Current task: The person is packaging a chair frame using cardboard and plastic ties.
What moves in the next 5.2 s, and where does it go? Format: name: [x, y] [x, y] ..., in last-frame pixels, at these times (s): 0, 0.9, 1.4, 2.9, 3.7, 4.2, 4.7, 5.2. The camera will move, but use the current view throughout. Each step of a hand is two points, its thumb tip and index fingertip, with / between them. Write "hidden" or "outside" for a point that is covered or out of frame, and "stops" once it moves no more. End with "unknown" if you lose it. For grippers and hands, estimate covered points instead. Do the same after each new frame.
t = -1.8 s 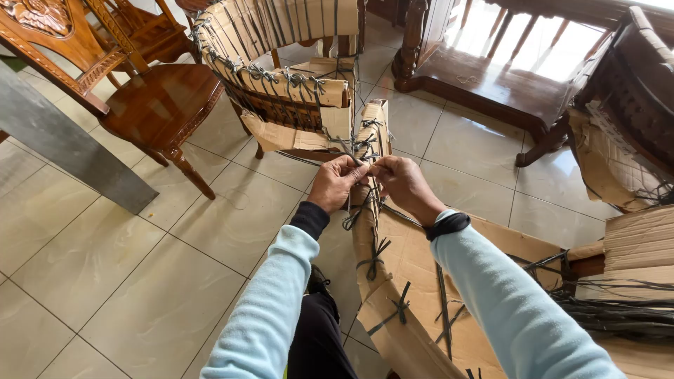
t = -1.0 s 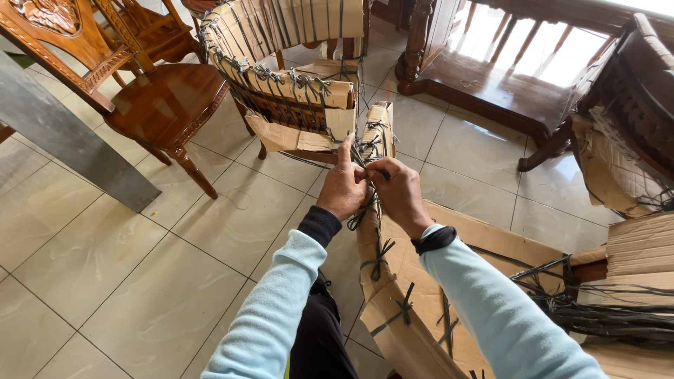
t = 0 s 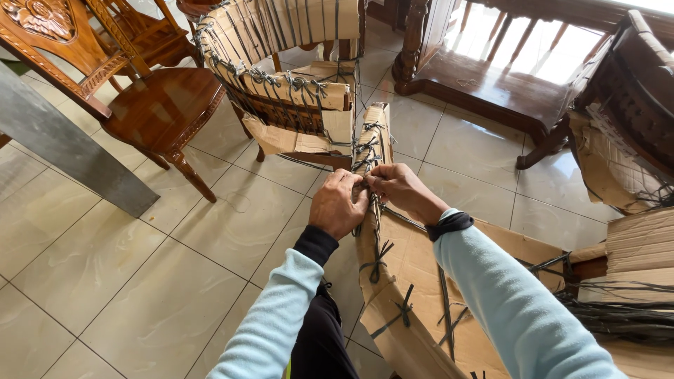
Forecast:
black plastic tie strand: hidden hidden hidden [473, 241] [534, 189] [519, 159] [553, 165] [543, 158]
left hand: [365, 193]/[361, 182] [320, 196]/[311, 189] [482, 232]/[463, 204] [453, 226]/[443, 219] [526, 183]/[518, 191] [443, 142]/[451, 156] [470, 154]/[470, 169] [465, 153]/[469, 168]
right hand: [366, 178]/[364, 183] [449, 226]/[425, 233] [445, 302]/[439, 279] [474, 239]/[458, 239] [548, 186]/[545, 178] [606, 169]/[601, 157] [647, 176]/[656, 164] [625, 178]/[620, 172]

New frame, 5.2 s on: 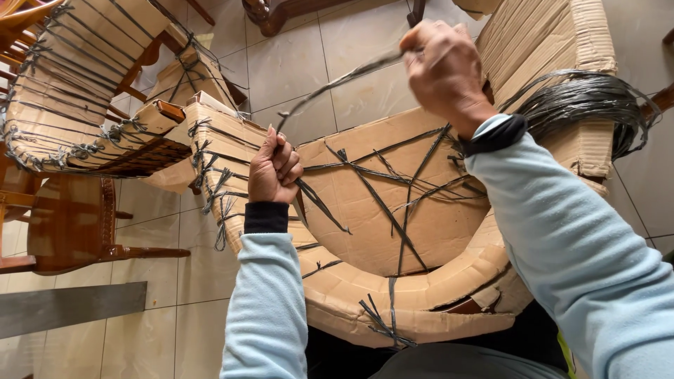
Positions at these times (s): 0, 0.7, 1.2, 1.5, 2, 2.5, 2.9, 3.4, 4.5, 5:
black plastic tie strand: [332, 84] [303, 171] [332, 121] [336, 117] [338, 99] [348, 116] [352, 149] [350, 145] [343, 147] [328, 136]
left hand: [267, 130]/[280, 141] [249, 132]/[260, 137] [242, 146]/[252, 147] [244, 143]/[257, 146] [252, 149]/[263, 150] [288, 136]/[293, 145] [351, 146]/[351, 150] [344, 141]/[345, 140] [336, 131]/[341, 135] [298, 126]/[309, 125]
right hand: [413, 48]/[406, 45] [322, 181]/[326, 186] [378, 63]/[384, 80] [385, 49]/[388, 72] [429, 0]/[420, 45] [397, 27]/[397, 62] [331, 123]/[356, 139] [339, 127]/[342, 127] [327, 120]/[333, 113] [338, 132]/[342, 132]

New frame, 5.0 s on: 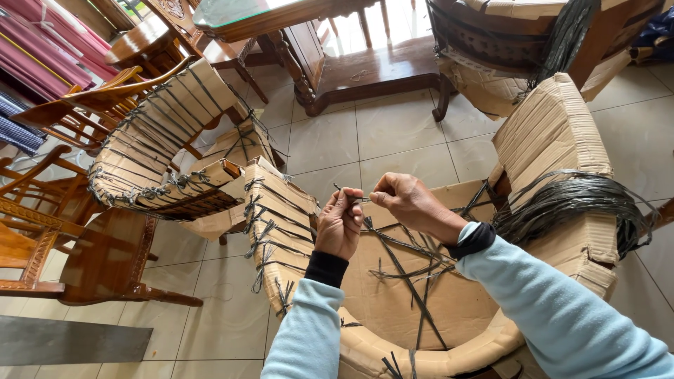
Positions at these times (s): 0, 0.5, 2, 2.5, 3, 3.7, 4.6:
black plastic tie strand: [362, 201] [368, 206] [362, 201] [364, 201] [362, 197] [361, 198] [378, 202]
left hand: [338, 191]/[348, 190] [346, 192]/[358, 205] [348, 208]/[340, 216] [349, 209]/[341, 217] [350, 208]/[342, 216] [349, 210]/[344, 216] [266, 234]/[252, 225]
right hand: [372, 199]/[374, 199] [375, 183]/[380, 208] [383, 198]/[384, 197] [380, 186]/[389, 202] [380, 192]/[382, 187] [372, 177]/[377, 204] [381, 199]/[384, 205]

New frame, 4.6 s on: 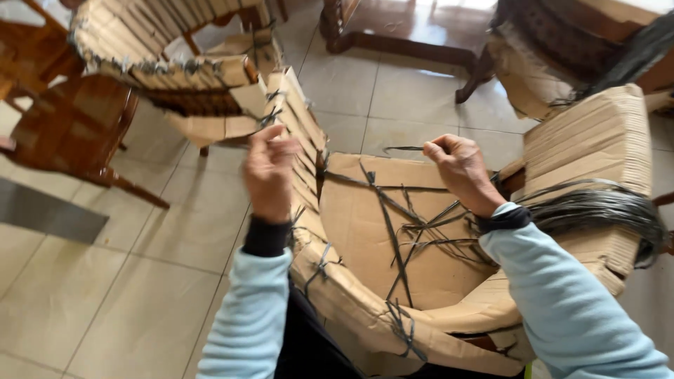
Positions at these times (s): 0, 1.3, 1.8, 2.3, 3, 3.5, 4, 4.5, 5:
black plastic tie strand: [419, 148] [333, 256] [291, 282] [353, 224] [372, 234] [388, 249] [329, 266] [330, 254] [335, 258]
left hand: [301, 143]/[287, 130] [294, 263]/[302, 262] [271, 284]/[279, 291] [280, 288]/[288, 285] [277, 288]/[287, 294] [276, 295]/[284, 299] [312, 286]/[318, 291] [331, 271]/[336, 270] [352, 267]/[358, 269]
right hand: [424, 146]/[424, 153] [403, 215]/[397, 214] [353, 238]/[363, 239] [349, 206]/[366, 206] [381, 209]/[382, 214] [397, 218]/[399, 225] [357, 248]/[372, 251] [350, 263]/[363, 263] [343, 244]/[349, 240]

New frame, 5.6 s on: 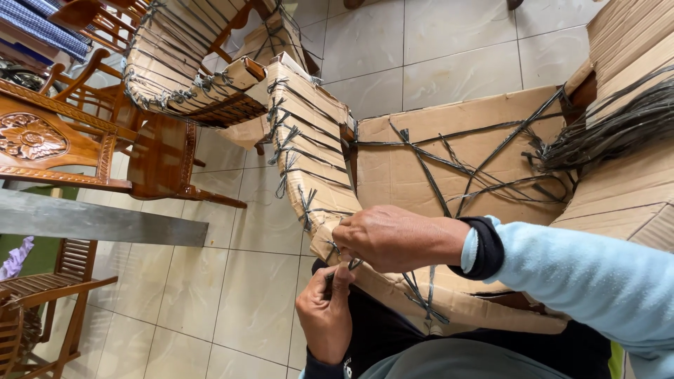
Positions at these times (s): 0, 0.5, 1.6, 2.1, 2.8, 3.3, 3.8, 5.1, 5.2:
black plastic tie strand: [349, 262] [343, 266] [333, 269] [347, 280] [347, 280] [351, 282] [350, 283] [357, 273] [358, 268]
left hand: [347, 270]/[353, 274] [341, 271]/[351, 275] [328, 265]/[330, 261] [354, 282]/[333, 272] [357, 281]/[352, 278] [359, 286]/[355, 274] [367, 279]/[361, 291] [358, 293]/[362, 306] [362, 288]/[367, 297]
right hand: [349, 253]/[359, 249] [353, 270]/[357, 265] [350, 283]/[346, 280] [359, 275]/[354, 282] [355, 271]/[353, 275] [354, 273]/[355, 275] [357, 276]/[354, 278] [363, 250]/[371, 251] [361, 250]/[371, 250]

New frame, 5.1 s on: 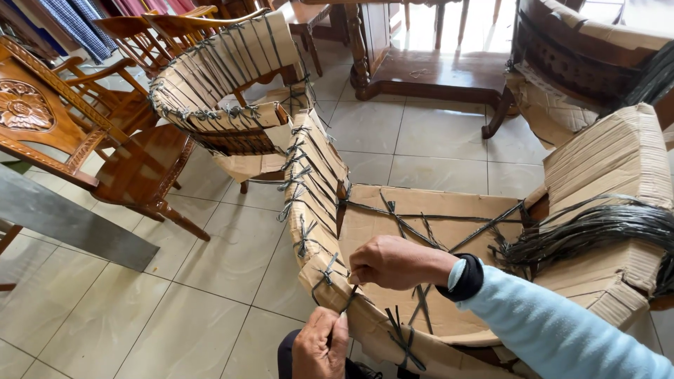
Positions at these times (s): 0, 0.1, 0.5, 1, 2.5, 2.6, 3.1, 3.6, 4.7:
left hand: [345, 320]/[345, 336] [352, 314]/[353, 326] [341, 308]/[351, 322] [339, 311]/[338, 290] [359, 303]/[359, 295] [359, 302]/[359, 296] [361, 301]/[361, 295] [358, 296]/[355, 293] [339, 289]/[318, 272]
right hand: [359, 280]/[368, 282] [358, 279]/[368, 281] [364, 275]/[368, 281] [362, 273]/[376, 276] [365, 280]/[339, 280] [359, 284]/[342, 287] [365, 291]/[351, 288] [362, 286]/[362, 289] [353, 293]/[353, 286]

